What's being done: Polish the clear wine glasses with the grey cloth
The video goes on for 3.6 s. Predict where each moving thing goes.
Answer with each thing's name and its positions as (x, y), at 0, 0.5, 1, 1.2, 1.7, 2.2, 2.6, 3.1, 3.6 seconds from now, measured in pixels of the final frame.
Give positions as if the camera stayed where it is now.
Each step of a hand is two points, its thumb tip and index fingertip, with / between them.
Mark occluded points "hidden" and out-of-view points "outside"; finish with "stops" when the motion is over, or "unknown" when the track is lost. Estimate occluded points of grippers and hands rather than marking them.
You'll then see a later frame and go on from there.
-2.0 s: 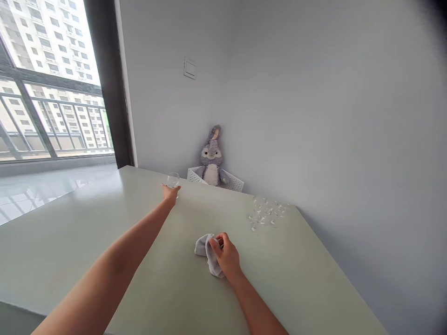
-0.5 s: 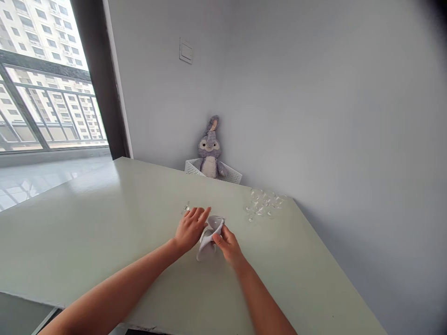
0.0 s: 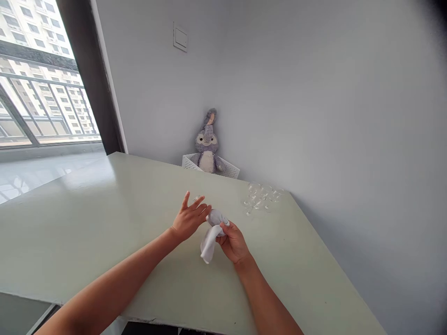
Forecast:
grey cloth: (212, 234) (212, 235) (213, 244) (215, 235) (215, 238) (209, 216) (221, 225) (215, 239) (215, 245)
clear wine glass: (212, 217) (211, 222) (213, 225) (215, 222) (213, 228) (206, 217) (219, 218) (219, 217) (223, 210)
left hand: (205, 215)/(213, 209) (210, 226)/(209, 223) (210, 224)/(206, 232) (214, 224)/(217, 214) (209, 229)/(198, 236) (202, 223)/(198, 224) (212, 228)/(219, 215) (214, 223)/(215, 210) (213, 223)/(218, 211)
right hand: (221, 223)/(217, 219) (223, 219)/(219, 223) (219, 229)/(217, 229) (227, 219)/(221, 220) (218, 238)/(214, 234) (207, 237)/(204, 221) (217, 224)/(216, 216) (230, 217)/(218, 215) (220, 220)/(211, 226)

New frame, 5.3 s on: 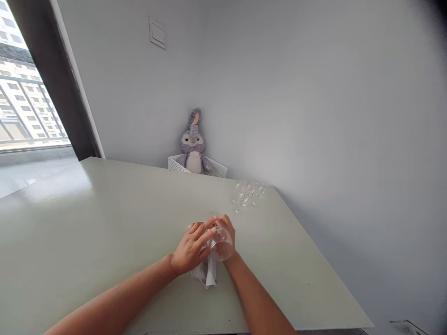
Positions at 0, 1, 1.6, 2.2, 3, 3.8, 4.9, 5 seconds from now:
grey cloth: (208, 268) (205, 260) (207, 269) (204, 267) (209, 250) (157, 188) (132, 225) (165, 236)
clear wine glass: (221, 242) (253, 200) (251, 203) stops
left hand: (213, 247)/(218, 230) (206, 250)/(219, 239) (199, 239)/(210, 225) (197, 231)/(203, 220) (210, 241)/(216, 229) (174, 192)/(167, 186) (148, 237)/(146, 220) (177, 252)/(179, 230)

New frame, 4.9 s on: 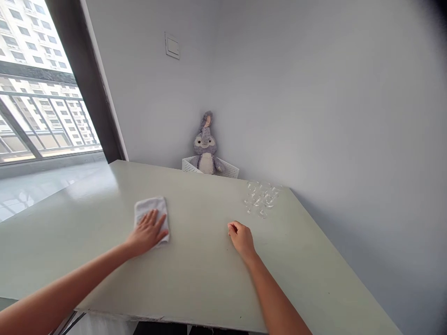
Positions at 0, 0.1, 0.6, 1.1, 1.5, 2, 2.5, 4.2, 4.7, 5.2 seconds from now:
grey cloth: (152, 220) (180, 231) (236, 275) (236, 268) stops
clear wine glass: (264, 205) (264, 205) (264, 205) (264, 205) (264, 205) (264, 205) (264, 205) (264, 205) (254, 199) (211, 198)
clear wine glass: (249, 201) (249, 201) (249, 201) (234, 196) (223, 191) (159, 179) stops
clear wine glass: (252, 191) (252, 191) (252, 191) (252, 191) (252, 191) (252, 191) (252, 191) (153, 187) stops
left hand: (165, 231)/(163, 215) (191, 246)/(192, 226) (246, 254)/(247, 257) unknown
right hand: (231, 226)/(228, 231) (233, 223)/(230, 228) (234, 228)/(230, 230) (230, 228)/(227, 229) (228, 230)/(226, 232) (229, 230)/(226, 233) (228, 230)/(225, 232) (249, 218)/(249, 215) (245, 209)/(246, 206) (256, 200)/(260, 195)

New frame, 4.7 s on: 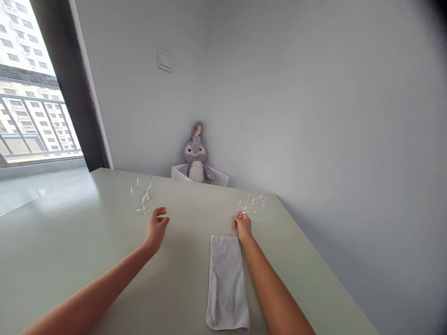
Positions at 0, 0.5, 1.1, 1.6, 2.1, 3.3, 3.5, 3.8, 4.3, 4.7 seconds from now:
clear wine glass: (243, 207) (200, 208) (144, 210) (131, 207) stops
clear wine glass: (254, 202) (252, 202) (224, 206) (200, 217) (176, 232) (119, 195) (124, 192) stops
clear wine glass: (261, 201) (261, 201) (261, 201) (261, 201) (261, 201) (261, 201) (261, 201) (255, 203) (189, 218) (154, 230)
left hand: (168, 218)/(165, 210) (204, 220)/(200, 209) (153, 216)/(150, 215) (140, 213)/(137, 211) (181, 247)/(184, 236) (120, 207)/(118, 201) (98, 211)/(89, 206) (97, 221)/(85, 216) (162, 235)/(162, 226) (160, 236)/(159, 233)
right hand: (235, 219)/(235, 215) (245, 209)/(248, 203) (220, 215)/(219, 213) (197, 228)/(196, 225) (179, 246)/(175, 235) (235, 218)/(235, 214) (258, 214)/(265, 210) (247, 206)/(250, 206) (185, 225)/(184, 223) (180, 235)/(179, 229)

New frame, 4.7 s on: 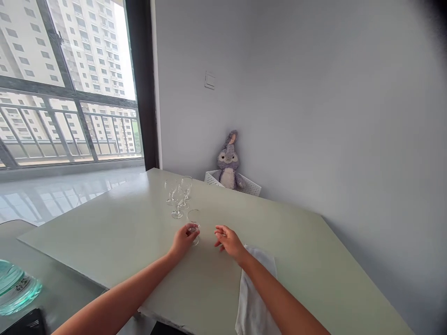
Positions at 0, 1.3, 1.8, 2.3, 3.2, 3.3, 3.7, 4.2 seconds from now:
grey cloth: (256, 294) (256, 294) (256, 294) (256, 294) (217, 234) (222, 221) (288, 221) (298, 242)
clear wine glass: (193, 224) (166, 192) stops
left hand: (198, 231)/(196, 228) (174, 201)/(172, 202) (177, 209)/(179, 203) (196, 203)/(188, 194) (202, 226)/(203, 216) (202, 225)/(203, 217) (203, 225)/(204, 219) (205, 227)/(208, 221)
right hand: (216, 234)/(214, 228) (248, 247)/(244, 248) (246, 248)/(242, 249) (246, 248)/(242, 249) (205, 248)/(206, 227) (212, 231)/(215, 215) (279, 218)/(284, 215) (287, 241)/(293, 234)

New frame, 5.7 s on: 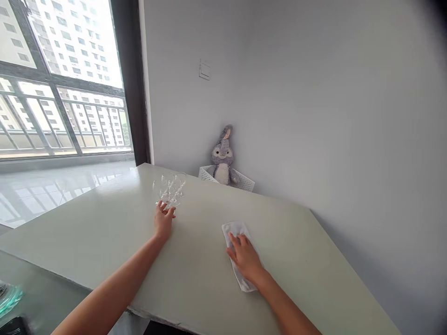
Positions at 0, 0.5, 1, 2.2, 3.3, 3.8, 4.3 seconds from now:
grey cloth: (240, 254) (237, 254) (258, 245) (244, 252) (247, 246) (242, 246) (249, 234)
clear wine glass: (168, 200) (190, 203) (213, 206) (238, 232) (241, 233) (238, 233) (238, 237)
right hand: (229, 249)/(230, 233) (230, 241)/(226, 242) (263, 228)/(253, 226) (249, 233)/(239, 240) (247, 240)/(240, 240) (244, 235)/(238, 238) (248, 242)/(242, 243)

